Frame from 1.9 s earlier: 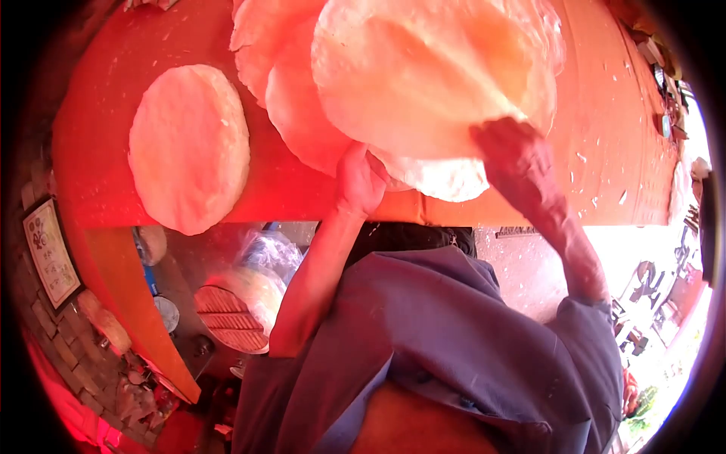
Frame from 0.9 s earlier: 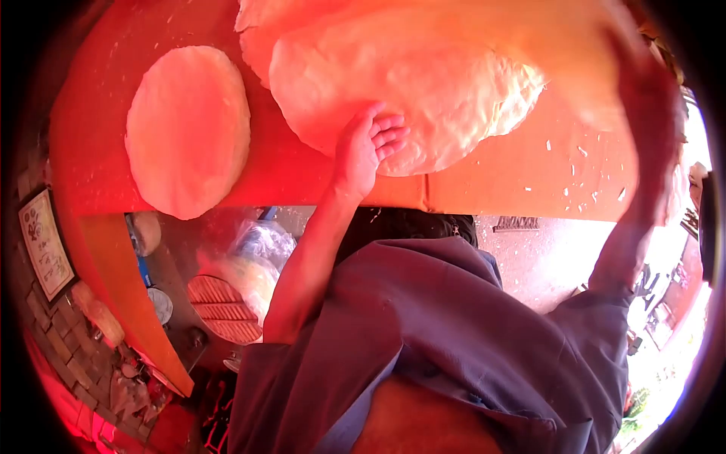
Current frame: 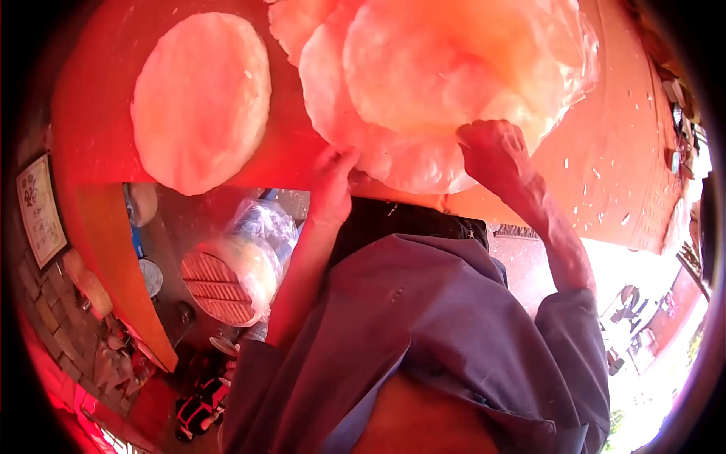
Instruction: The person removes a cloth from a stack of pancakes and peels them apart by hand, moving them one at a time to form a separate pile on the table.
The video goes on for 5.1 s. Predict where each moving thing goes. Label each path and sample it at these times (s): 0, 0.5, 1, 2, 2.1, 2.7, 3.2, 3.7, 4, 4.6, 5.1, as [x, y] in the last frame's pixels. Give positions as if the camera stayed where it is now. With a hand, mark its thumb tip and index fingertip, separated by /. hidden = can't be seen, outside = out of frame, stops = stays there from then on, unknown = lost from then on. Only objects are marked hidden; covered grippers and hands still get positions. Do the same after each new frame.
thin round pancake: [454, 62] [416, 76] hidden hidden hidden hidden hidden hidden hidden hidden hidden
thin round pancake: hidden hidden [521, 89] [633, 170] [636, 162] [589, 43] [471, 68] hidden hidden hidden hidden
thin round pancake: hidden hidden [345, 34] [522, 30] [529, 35] [397, 18] hidden hidden hidden hidden hidden
thin round pancake: hidden hidden hidden hidden hidden hidden hidden [463, 52] [471, 0] outside [365, 3]
left hand: [348, 149]/[352, 145] [372, 163]/[382, 160] [414, 100]/[427, 98] outside outside [397, 98]/[403, 100] [386, 110]/[395, 111] [370, 99]/[394, 95] [341, 94]/[347, 90] [347, 70]/[357, 72] [340, 70]/[359, 66]
right hand: [478, 139]/[478, 142] [417, 175]/[422, 150] [588, 154]/[575, 129] [682, 210]/[676, 199] [685, 207]/[682, 193] [589, 113]/[581, 92] [465, 145]/[462, 137] [484, 130]/[478, 110] [566, 79]/[536, 46] outside [371, 52]/[368, 44]

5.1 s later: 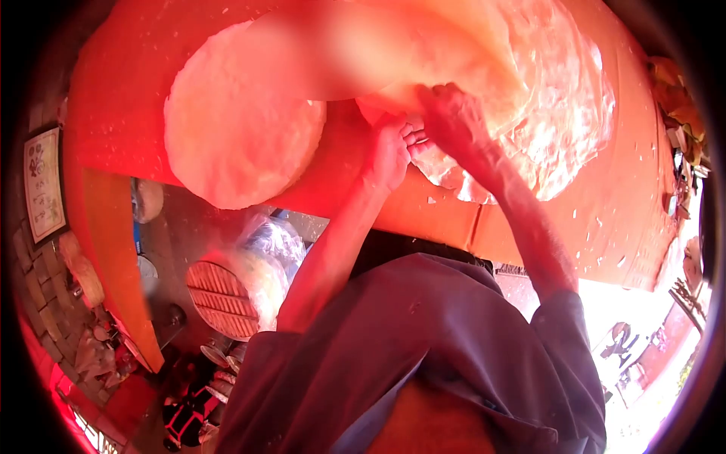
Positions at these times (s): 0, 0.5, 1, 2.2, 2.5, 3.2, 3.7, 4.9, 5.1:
thin round pancake: [437, 57] [432, 32] [444, 120] hidden hidden hidden hidden hidden hidden
thin round pancake: hidden hidden hidden [520, 74] [520, 73] [501, 97] [486, 117] hidden hidden
left hand: [401, 115]/[417, 114] [396, 126]/[410, 120] [410, 178]/[414, 169] [460, 125]/[462, 124] [471, 119]/[478, 124] [470, 154]/[471, 147] [443, 177]/[445, 174] [369, 136]/[360, 128] [366, 138]/[359, 135]
right hand: [435, 106]/[433, 97] [477, 75]/[474, 66] [454, 208]/[454, 203] [519, 102]/[514, 89] [522, 117]/[517, 105] [611, 73]/[610, 70] [486, 219]/[488, 189] [535, 107]/[536, 93] [542, 109]/[540, 96]

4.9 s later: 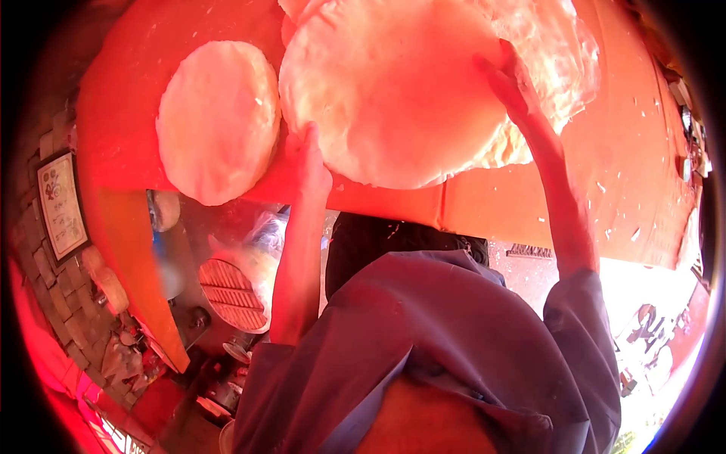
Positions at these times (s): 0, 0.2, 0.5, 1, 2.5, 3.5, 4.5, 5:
small stack of thin pancakes: [395, 91] [393, 91] [367, 79] [215, 130] [221, 122] stops
thin round pancake: hidden hidden hidden hidden outside [489, 29] [474, 71] [459, 87]
left hand: [313, 123]/[309, 117] [315, 125]/[311, 123] [266, 112]/[263, 112] [171, 181]/[172, 177] [289, 163]/[290, 150] [395, 162]/[404, 163] [419, 120]/[428, 118] [387, 101]/[423, 102]
right hand: [479, 58]/[484, 45] [488, 58]/[490, 48] outside [250, 79]/[258, 67] outside [596, 9]/[584, 3] [454, 146]/[462, 117] [449, 162]/[451, 135]

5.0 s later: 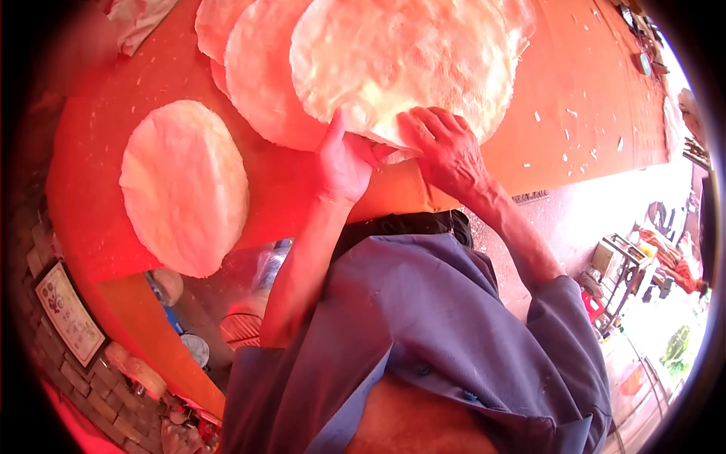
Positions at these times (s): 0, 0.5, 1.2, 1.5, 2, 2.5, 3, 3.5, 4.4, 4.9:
thin round pancake: hidden [391, 44] [377, 43] [415, 30] [377, 80] [356, 94] [330, 104] [321, 98] hidden hidden
thin round pancake: hidden hidden hidden hidden hidden hidden hidden hidden [371, 8] [328, 50]
left hand: [335, 108]/[370, 95] [280, 160]/[282, 150] [293, 116]/[295, 94] [342, 165]/[331, 140] [309, 170]/[339, 161] [308, 167]/[324, 157] [311, 170]/[314, 159] [313, 165]/[321, 152] [314, 165]/[319, 154] [299, 146]/[295, 140]
right hand: [417, 145]/[409, 118] [416, 117]/[415, 113] [471, 38]/[475, 33] [389, 114]/[398, 111] [354, 166]/[358, 163] [340, 182]/[362, 160] [344, 163]/[345, 148] [333, 174]/[327, 147] outside [380, 88]/[365, 77]

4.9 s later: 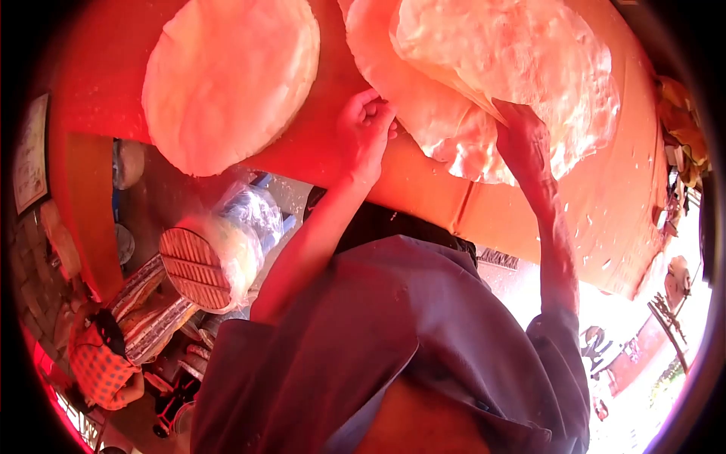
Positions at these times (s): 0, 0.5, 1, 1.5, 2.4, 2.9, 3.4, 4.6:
thin round pancake: [482, 51] [457, 61] hidden hidden hidden hidden hidden hidden
thin round pancake: hidden hidden [561, 46] [585, 56] [561, 9] [500, 18] [459, 32] [492, 63]
thin round pancake: hidden hidden hidden hidden outside [422, 62] hidden hidden
left hand: [395, 105]/[389, 97] [404, 98]/[411, 100] [407, 111]/[414, 106] [433, 76]/[429, 70] outside [483, 105]/[487, 109] [487, 141]/[488, 139] [411, 111]/[441, 107]
right hand: [499, 112]/[493, 95] [441, 111]/[440, 94] [573, 54]/[567, 38] [613, 57]/[615, 60] [621, 28]/[626, 33] [527, 62]/[519, 56] [452, 114]/[454, 75] [450, 144]/[460, 113]

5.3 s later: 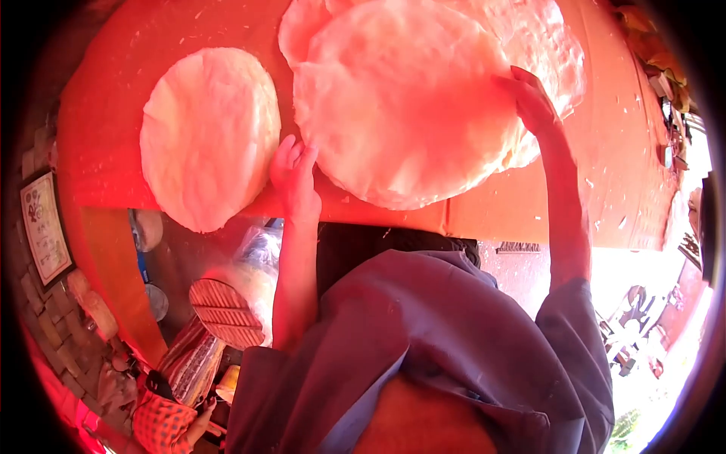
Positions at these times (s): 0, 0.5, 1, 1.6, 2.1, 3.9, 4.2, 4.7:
small stack of thin pancakes: [406, 102] [403, 116] [400, 113] [168, 152] [199, 152] [211, 130] stops
thin round pancake: hidden hidden hidden hidden hidden [411, 5] [427, 25] [446, 57]
left hand: [311, 146]/[296, 137] [326, 154]/[317, 137] [337, 168]/[321, 140] [138, 204]/[129, 186] [154, 205]/[158, 194] [326, 204]/[329, 196] [340, 197]/[343, 190] [356, 193]/[358, 185]
right hand: [496, 79]/[489, 76] [504, 95]/[493, 92] [499, 82]/[495, 72] [228, 36]/[229, 38] [243, 79]/[250, 56] outside [548, 14]/[540, 13] [533, 42]/[540, 48]

